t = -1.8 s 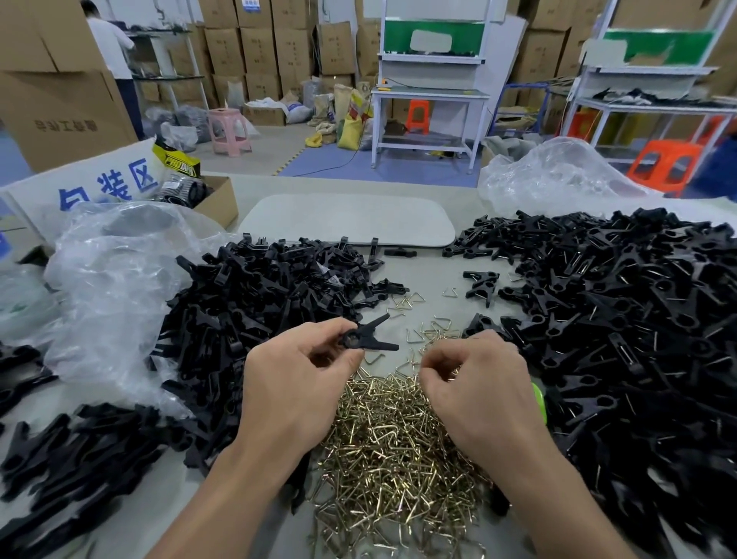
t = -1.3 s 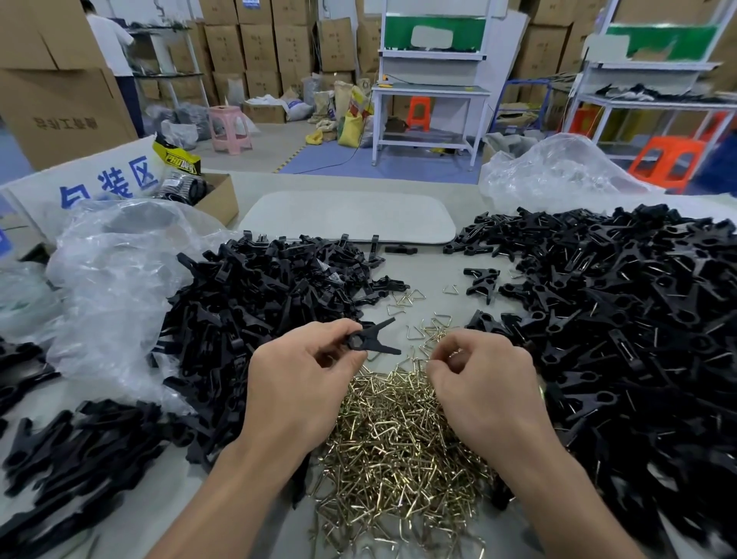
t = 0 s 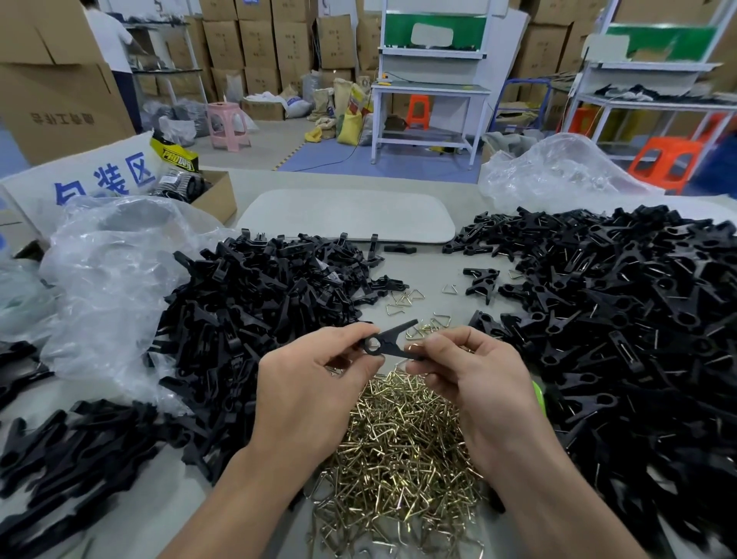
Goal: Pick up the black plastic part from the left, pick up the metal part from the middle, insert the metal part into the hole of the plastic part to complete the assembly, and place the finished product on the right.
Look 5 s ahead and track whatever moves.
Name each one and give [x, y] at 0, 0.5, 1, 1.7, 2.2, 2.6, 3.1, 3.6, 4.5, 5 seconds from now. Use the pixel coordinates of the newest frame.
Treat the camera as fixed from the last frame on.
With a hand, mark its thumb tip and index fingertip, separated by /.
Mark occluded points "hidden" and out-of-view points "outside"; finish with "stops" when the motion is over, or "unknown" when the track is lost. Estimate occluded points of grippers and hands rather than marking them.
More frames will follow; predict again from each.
black plastic clip: [389, 342] [391, 347] [407, 356] [415, 364] [435, 338] [462, 334] hidden hidden hidden hidden
brass wire spring: [412, 345] [408, 346] [427, 360] [430, 368] hidden hidden hidden hidden hidden hidden
left hand: [378, 361]/[382, 324] [377, 364]/[381, 327] [399, 362]/[398, 325] [398, 374]/[414, 334] [315, 324]/[331, 287] [293, 332]/[297, 287] [336, 358]/[321, 327] [315, 338]/[324, 317] [399, 374]/[393, 321] [380, 376]/[405, 321]
right hand: [422, 341]/[422, 343] [408, 353]/[412, 353] [416, 376]/[373, 348] [421, 375]/[373, 357] [432, 345]/[409, 339] [457, 336]/[441, 321] [343, 335]/[324, 293] [368, 351]/[357, 328] [402, 357]/[390, 357] [403, 366]/[388, 362]

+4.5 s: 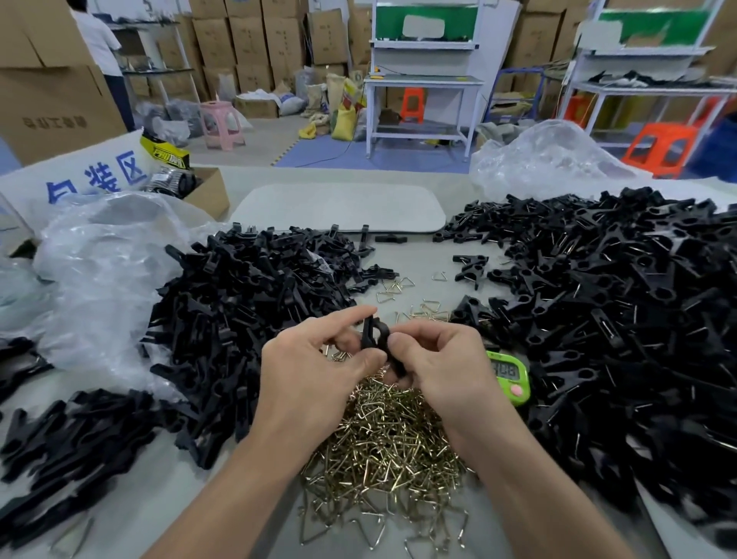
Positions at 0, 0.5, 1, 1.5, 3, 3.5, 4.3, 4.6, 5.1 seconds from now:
black plastic clip: [370, 334] [372, 341] [368, 343] [377, 341] [379, 341] [385, 341] [389, 335] [366, 322] [352, 315]
black plastic clip half: [389, 348] [389, 336] [387, 327] [387, 329] hidden hidden hidden hidden hidden
left hand: [384, 355]/[376, 304] [367, 359]/[388, 304] [361, 323]/[356, 311] [364, 349]/[380, 319] [367, 349]/[375, 317] [374, 349]/[379, 318] [378, 352]/[394, 306] [363, 336]/[374, 305] [345, 324]/[342, 291]
right hand: [388, 340]/[376, 340] [388, 348]/[373, 344] [381, 339]/[371, 325] [387, 337]/[366, 328] [382, 346]/[376, 356] [379, 348]/[379, 358] [389, 347]/[389, 347] [416, 318]/[410, 329] [403, 328]/[401, 344]

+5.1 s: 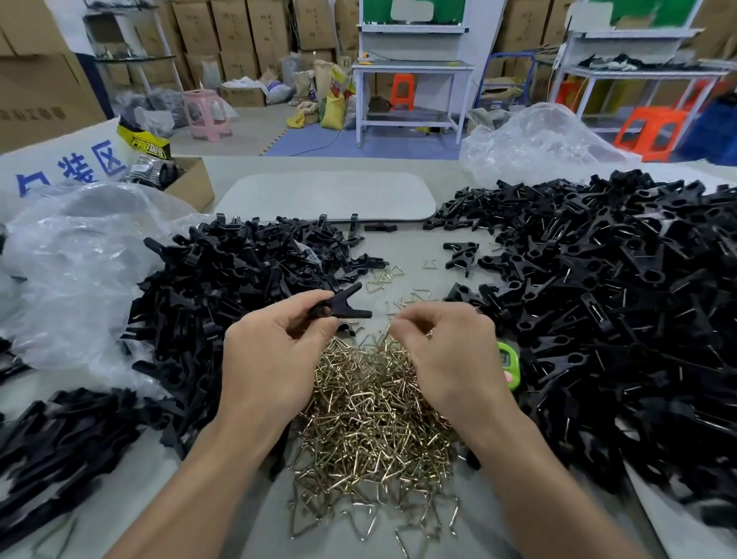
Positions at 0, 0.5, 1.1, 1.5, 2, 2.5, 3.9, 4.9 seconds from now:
black plastic clip: [341, 305] [345, 308] [349, 314] [351, 320] [371, 320] [373, 321] [395, 323] hidden
brass wire spring: hidden hidden hidden [400, 332] [396, 314] [394, 318] hidden hidden
left hand: [335, 315]/[330, 281] [340, 322]/[339, 294] [344, 327]/[344, 295] [349, 330]/[351, 293] [367, 339]/[364, 297] [374, 337]/[374, 295] [317, 319]/[329, 275] [300, 329]/[319, 319]
right hand: [394, 318]/[392, 334] [406, 330]/[397, 298] [425, 330]/[384, 316] [410, 327]/[408, 303] [412, 299]/[418, 285] [405, 307]/[417, 292] [400, 306]/[364, 338] [348, 319]/[336, 315]

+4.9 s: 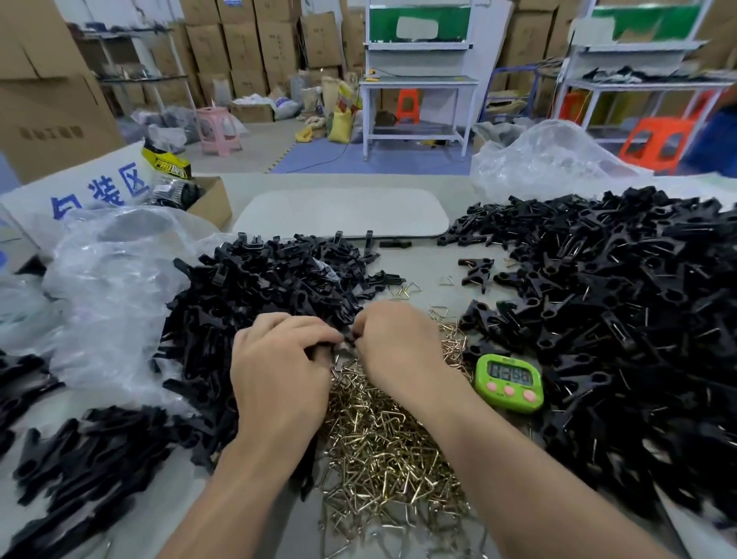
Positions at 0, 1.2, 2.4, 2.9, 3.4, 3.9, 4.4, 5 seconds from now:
black plastic clip: hidden [400, 347] [393, 339] [386, 340] [396, 347] [398, 342] [422, 330] [430, 329]
left hand: [323, 346]/[342, 338] [404, 364]/[399, 325] [379, 328]/[384, 342] [372, 335]/[389, 346] [378, 342]/[384, 331] [385, 337]/[383, 324] [384, 345]/[390, 346] [380, 340]/[377, 331]
right hand: [368, 336]/[356, 332] [402, 364]/[409, 356] [406, 355]/[412, 343] [402, 354]/[401, 341] [416, 355]/[412, 331] [408, 336]/[398, 335] [445, 326]/[438, 314] [449, 334]/[446, 315]

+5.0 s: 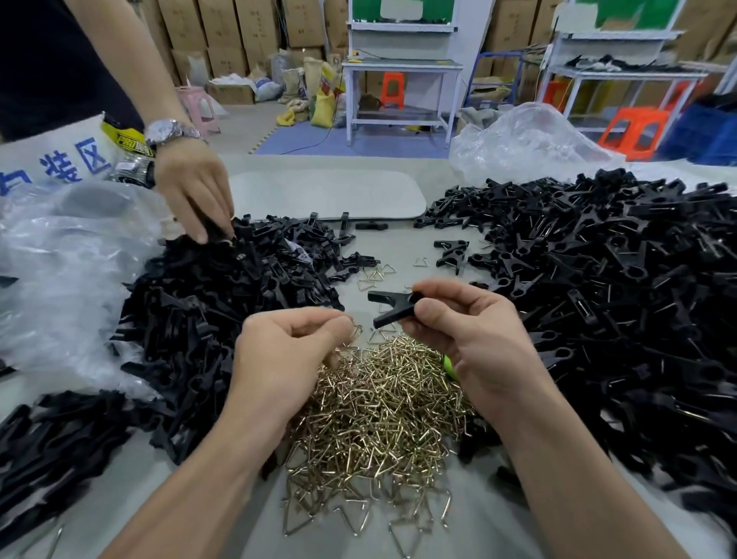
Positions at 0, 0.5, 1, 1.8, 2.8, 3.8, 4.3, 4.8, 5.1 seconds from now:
black plastic clip: [397, 307] [391, 312] [394, 319] [401, 316] [377, 328] [367, 332] [467, 245] hidden hidden
left hand: [349, 319]/[346, 310] [341, 322]/[363, 313] [362, 350]/[348, 335] [355, 337]/[348, 332] [362, 322]/[352, 312] [355, 326]/[385, 316] [318, 280]/[331, 284] [285, 318]/[285, 304] [340, 327]/[349, 303]
right hand: [416, 311]/[413, 292] [401, 324]/[405, 302] [405, 330]/[405, 307] [411, 326]/[415, 303] [388, 347]/[388, 315] [386, 348]/[368, 321] [472, 261]/[456, 245] [357, 349]/[352, 329] [347, 339]/[343, 302]

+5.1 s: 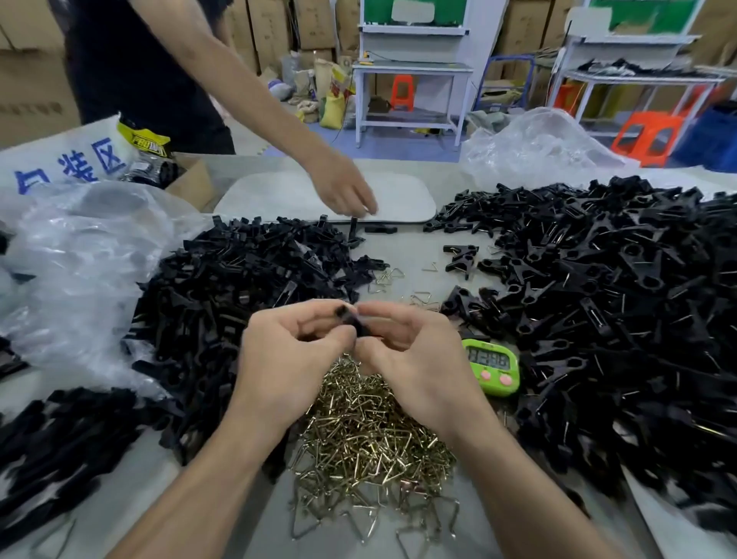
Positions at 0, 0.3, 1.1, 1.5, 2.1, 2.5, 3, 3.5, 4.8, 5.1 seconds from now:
black plastic clip: hidden hidden [360, 347] [369, 328] [370, 341] [372, 346] [368, 347] [373, 342] [344, 326] [348, 326]
black plastic clip half: hidden hidden [364, 306] [380, 331] hidden hidden hidden hidden hidden hidden
left hand: [348, 331]/[358, 307] [308, 297]/[310, 273] [356, 329]/[352, 305] [350, 326]/[352, 308] [351, 347]/[364, 309] [361, 338]/[365, 314] [358, 342]/[363, 316] [351, 332]/[349, 316] [328, 319]/[323, 295] [331, 321]/[327, 294]
right hand: [355, 343]/[351, 306] [365, 322]/[355, 316] [370, 332]/[366, 312] [380, 342]/[385, 325] [387, 350]/[375, 326] [369, 355]/[365, 343] [366, 351]/[366, 347] [355, 347]/[358, 330] [392, 330]/[387, 322] [398, 323]/[400, 321]

